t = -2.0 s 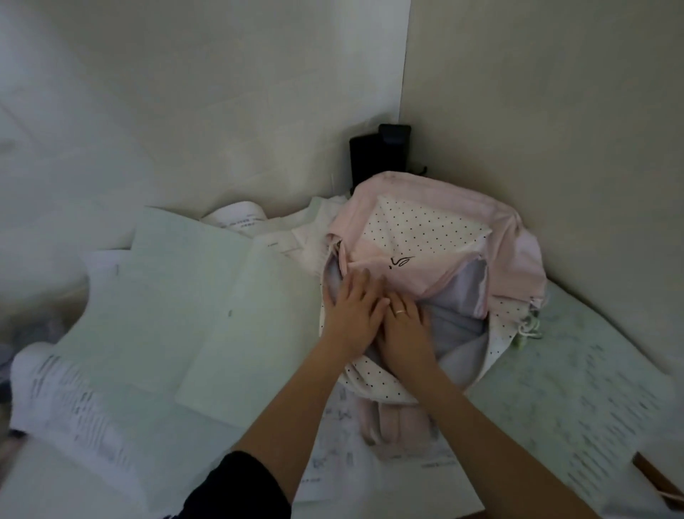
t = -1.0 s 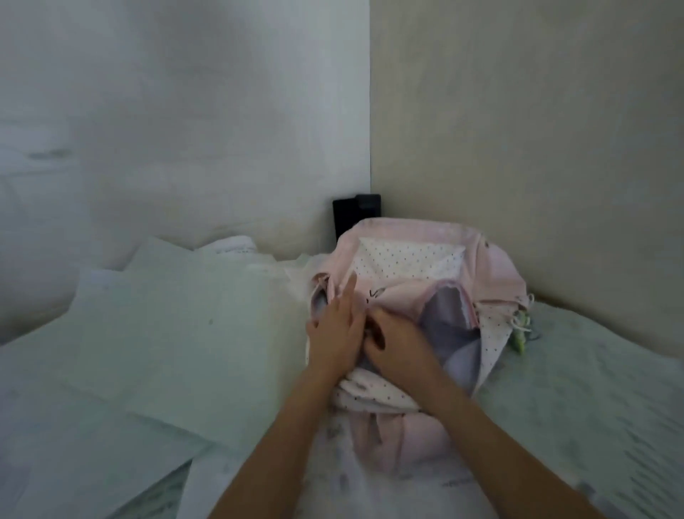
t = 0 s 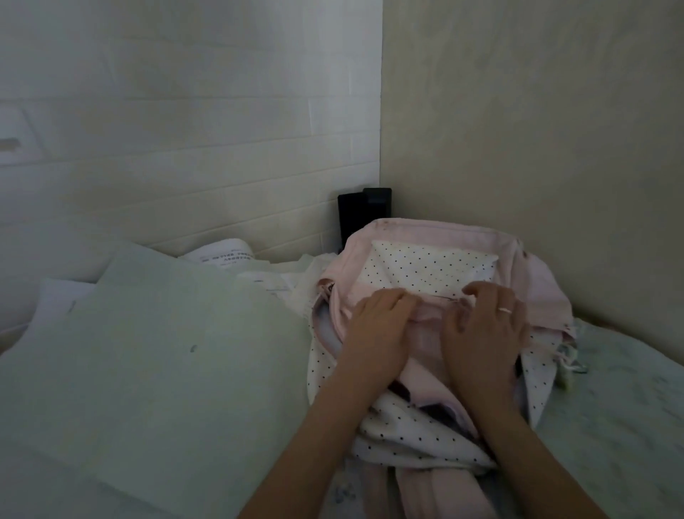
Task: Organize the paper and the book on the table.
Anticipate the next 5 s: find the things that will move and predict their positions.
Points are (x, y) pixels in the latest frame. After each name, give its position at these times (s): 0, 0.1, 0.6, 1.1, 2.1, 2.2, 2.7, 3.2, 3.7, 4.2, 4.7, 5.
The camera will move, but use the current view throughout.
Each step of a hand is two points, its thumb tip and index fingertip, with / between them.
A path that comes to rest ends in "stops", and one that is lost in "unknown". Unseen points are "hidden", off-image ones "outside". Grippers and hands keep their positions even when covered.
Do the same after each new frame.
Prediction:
pink polka-dot backpack: (438, 337) (438, 338) (438, 339) (435, 344) (435, 341) (435, 341) (436, 341) (436, 339) (444, 340) (443, 337) (440, 291) (464, 302)
left hand: (400, 329)/(417, 302) (433, 317)/(446, 286) (444, 299)/(453, 298) (423, 293)/(428, 282) (419, 297)/(416, 298) (416, 298)/(416, 296) (361, 285)/(360, 288) (355, 283)/(351, 272) (347, 341)/(314, 356) (342, 363)/(345, 368) (362, 287)/(382, 286) (332, 277)/(405, 291)
right hand: (458, 314)/(464, 301) (468, 317)/(477, 310) (463, 310)/(459, 290) (457, 298)/(453, 308) (431, 307)/(424, 294) (433, 301)/(427, 300) (453, 295)/(448, 293) (446, 307)/(441, 293) (400, 462)/(392, 372) (384, 459)/(382, 358) (440, 336)/(417, 276) (482, 340)/(473, 291)

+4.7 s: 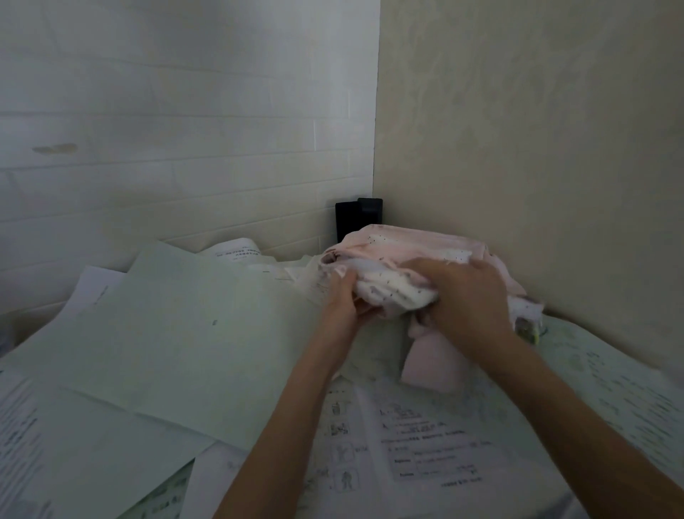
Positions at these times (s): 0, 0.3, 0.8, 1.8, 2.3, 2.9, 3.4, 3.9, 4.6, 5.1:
pink polka-dot backpack: (417, 276) (436, 286) (473, 298) (536, 345) (601, 340) (539, 306) (543, 317) (533, 310) (498, 336) (338, 395)
green sheet with scribbles: (513, 412) (513, 412) (513, 412) (513, 412) (513, 412) (513, 412) (456, 381) (432, 343) (285, 354) (206, 369)
left hand: (356, 273)/(372, 273) (332, 264)/(390, 279) (478, 392)/(420, 328) unknown
right hand: (416, 310)/(398, 263) (445, 309)/(440, 273) (560, 289)/(542, 249) outside/(649, 387) (448, 409)/(460, 313) (518, 290)/(512, 278) (511, 300)/(503, 290) (514, 305)/(501, 286) (451, 358)/(447, 331) (214, 470)/(238, 360)

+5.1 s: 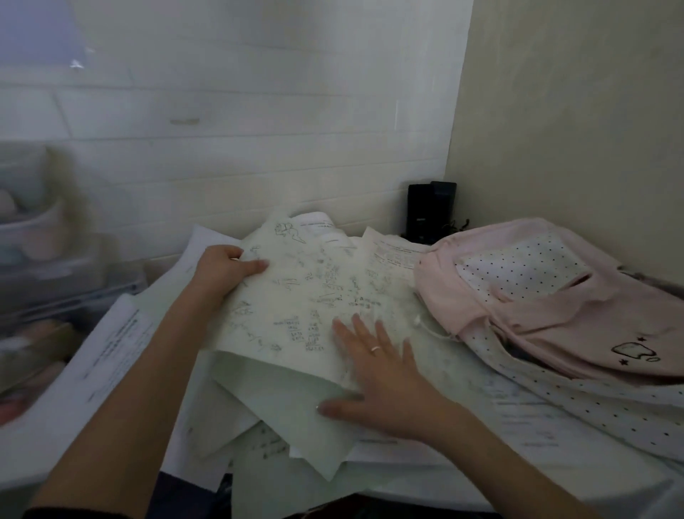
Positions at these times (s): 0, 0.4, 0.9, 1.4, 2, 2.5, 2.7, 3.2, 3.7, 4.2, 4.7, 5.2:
pink polka-dot backpack: (561, 321) (561, 321) (561, 321) (561, 321) (594, 275) (646, 252) (660, 246) (659, 253) (662, 249) (655, 258) (670, 252) (619, 282)
green sheet with scribbles: (331, 310) (292, 304) (347, 297) (353, 313) (379, 320) (399, 314) stops
white worksheet with diagrams: (390, 255) (390, 255) (390, 255) (390, 255) (390, 255) (390, 255) (390, 255) (390, 255) (390, 255) (390, 255) (429, 251) (357, 228)
green sheet with handwritten lines: outside outside outside outside outside outside outside outside (652, 429) (610, 403) (582, 392) (395, 379)
left hand: (271, 265)/(259, 265) (215, 192)/(260, 225) (336, 297)/(292, 261) (312, 292)/(287, 257) (441, 329)/(457, 318) (517, 339)/(537, 333) (539, 346)/(568, 344) (554, 390)/(560, 334) (599, 411)/(608, 348) (528, 343)/(543, 340) (494, 316)/(506, 313) (384, 280)/(381, 281)
right hand: (317, 402)/(335, 315) (312, 346)/(281, 324) (340, 342)/(343, 316) (444, 359)/(431, 330) (525, 321)/(495, 292) (540, 287)/(536, 288) (550, 280)/(556, 296) (548, 283)/(558, 294) (545, 281)/(556, 296) (542, 286)/(548, 296) (540, 275)/(556, 293) (519, 289)/(511, 299)

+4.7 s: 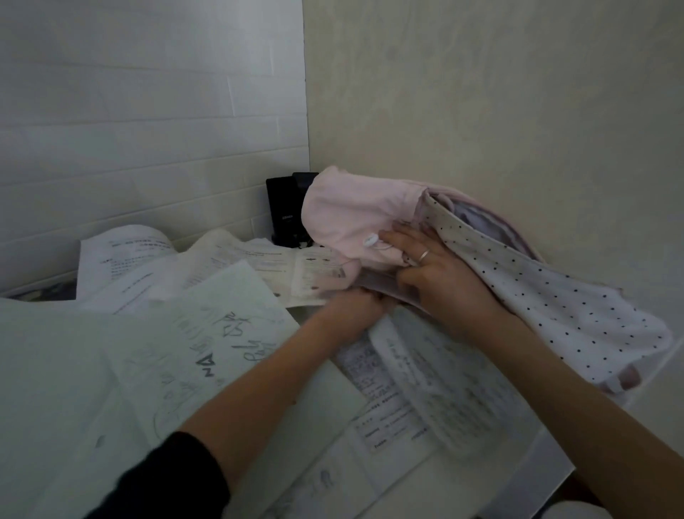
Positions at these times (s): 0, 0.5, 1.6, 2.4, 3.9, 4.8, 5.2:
pink polka-dot backpack: (476, 268) (446, 293) (349, 305) stops
green sheet with scribbles: (208, 358) (208, 358) (208, 358) (208, 358) outside outside outside
white worksheet with diagrams: (267, 268) (176, 250) (157, 274) (171, 312) (197, 322) (92, 381) outside
green sheet with handwritten lines: (449, 380) (254, 431) (225, 471) stops
left hand: (365, 318)/(378, 310) (219, 313)/(227, 308) (50, 280)/(56, 262) (70, 273)/(115, 282) outside outside unknown
right hand: (390, 276)/(410, 291) (377, 291)/(373, 301) (236, 324)/(218, 318) (230, 345)/(199, 333) (244, 332)/(243, 317) (167, 350)/(155, 356) (36, 371)/(32, 382)

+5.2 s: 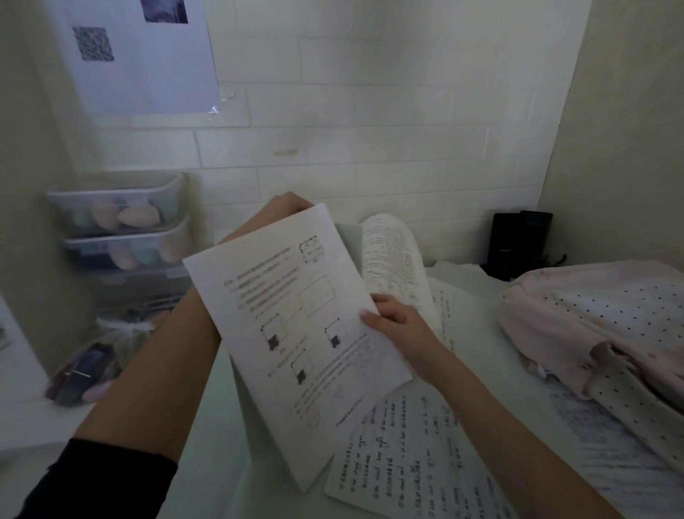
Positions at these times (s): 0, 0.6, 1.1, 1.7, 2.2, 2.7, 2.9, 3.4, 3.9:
green sheet with scribbles: (281, 332) (274, 291) (358, 328) (463, 105) (528, 152) hidden hidden hidden hidden
white worksheet with diagrams: (299, 332) (341, 271) (373, 214) (349, 155) (412, 198) (491, 287) (525, 328) (478, 404) (484, 405)
white text-covered exam sheet: (395, 268) (395, 268) (395, 268) (395, 268) (395, 268) (395, 268) (395, 268) (351, 297) (345, 285)
right hand: (362, 309)/(352, 316) (396, 276)/(385, 283) (423, 246)/(440, 238) (382, 205)/(385, 206) (442, 231)/(442, 230) (531, 280)/(527, 273) (561, 309)/(557, 306) (508, 375)/(526, 327) (406, 355)/(390, 350)

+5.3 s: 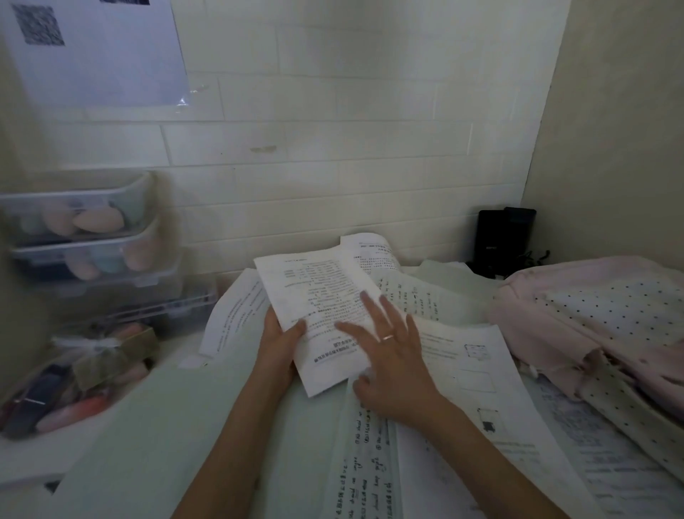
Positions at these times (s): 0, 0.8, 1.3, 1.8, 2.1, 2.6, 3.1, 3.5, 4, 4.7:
white text-covered exam sheet: (326, 316) (348, 302) (350, 310) (354, 314) (354, 314) (354, 314) (354, 314) (358, 301) (241, 336) (315, 339)
blank green sheet: (283, 455) (237, 466) (241, 511) outside (135, 515) (209, 498) (244, 466) (255, 472) (214, 486) outside
left hand: (307, 323)/(297, 296) (153, 411)/(81, 416) (140, 431)/(111, 421) (94, 400)/(110, 373) (52, 307)/(48, 302) (218, 384)/(243, 397) (218, 431)/(155, 406) (212, 420)/(184, 418) (175, 337)/(185, 335) (257, 325)/(247, 300)
right hand: (360, 374)/(336, 319) (343, 368)/(345, 330) (350, 374)/(341, 352) (320, 412)/(306, 403) (244, 390)/(224, 380) (257, 387)/(255, 374) (318, 344)/(324, 321) (311, 367)/(337, 314) (274, 409)/(243, 372) (361, 297)/(360, 293)

